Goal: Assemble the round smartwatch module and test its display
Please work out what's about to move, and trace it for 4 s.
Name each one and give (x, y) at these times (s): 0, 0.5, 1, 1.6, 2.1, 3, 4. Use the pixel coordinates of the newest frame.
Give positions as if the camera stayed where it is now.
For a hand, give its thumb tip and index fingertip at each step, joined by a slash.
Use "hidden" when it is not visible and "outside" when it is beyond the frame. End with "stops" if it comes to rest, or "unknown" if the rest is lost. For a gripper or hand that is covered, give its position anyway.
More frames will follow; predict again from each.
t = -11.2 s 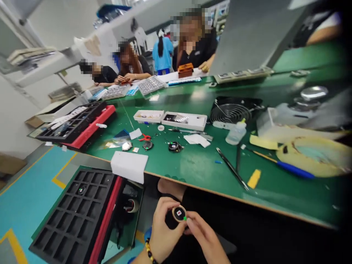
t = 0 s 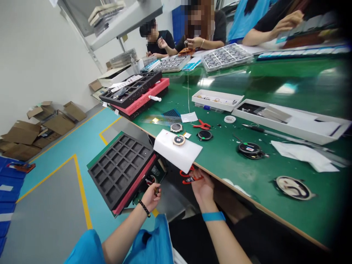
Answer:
black round smartwatch module: (157, 191) (158, 194) (159, 189) (153, 186) (153, 191) (156, 198) (159, 201)
orange air blow gun with coiled hose: (193, 177) hidden hidden (181, 208) (187, 214) (192, 224) (193, 218)
left hand: (158, 181)/(160, 185) (159, 183)/(161, 188) (159, 181)/(161, 185) (154, 180)/(154, 183) (155, 183)/(155, 186) (159, 190)/(159, 195) (162, 194)/(161, 199)

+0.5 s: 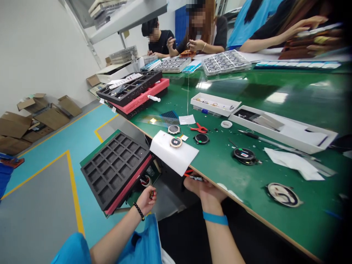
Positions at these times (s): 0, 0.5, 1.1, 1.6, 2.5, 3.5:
black round smartwatch module: (151, 194) (153, 189) (148, 187) (147, 191) (150, 199) (152, 202)
orange air blow gun with coiled hose: hidden hidden (174, 209) (180, 216) (184, 225) (185, 219)
left hand: (153, 183)/(156, 189) (154, 181)/(155, 185) (149, 181)/(148, 183) (149, 183)/(150, 186) (153, 190)/(152, 195) (156, 194)/(154, 200)

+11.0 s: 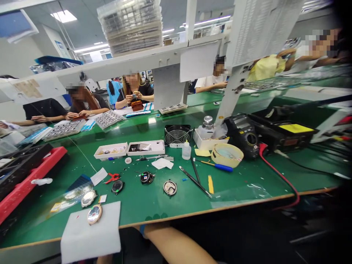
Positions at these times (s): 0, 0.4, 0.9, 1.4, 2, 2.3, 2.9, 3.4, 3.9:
black round smartwatch module: hidden hidden outside (144, 224) (162, 147) (163, 152) (167, 154) stops

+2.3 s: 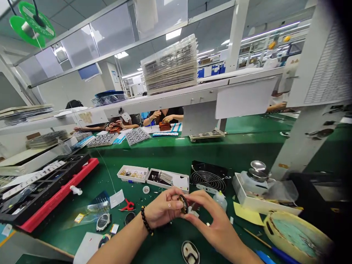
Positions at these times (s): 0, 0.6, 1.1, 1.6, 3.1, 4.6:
black round smartwatch module: (183, 205) (189, 209) (190, 206) (189, 205) (188, 204) (190, 212)
left hand: (183, 206)/(185, 198) (188, 204)/(196, 206) (183, 193)/(195, 214) (181, 191)/(196, 214) (187, 205)/(194, 199) (183, 204)/(187, 198)
right hand: (186, 213)/(183, 198) (189, 210)/(192, 205) (192, 204)/(196, 205) (193, 204)/(192, 194) (195, 203)/(191, 202) (194, 205)/(195, 206)

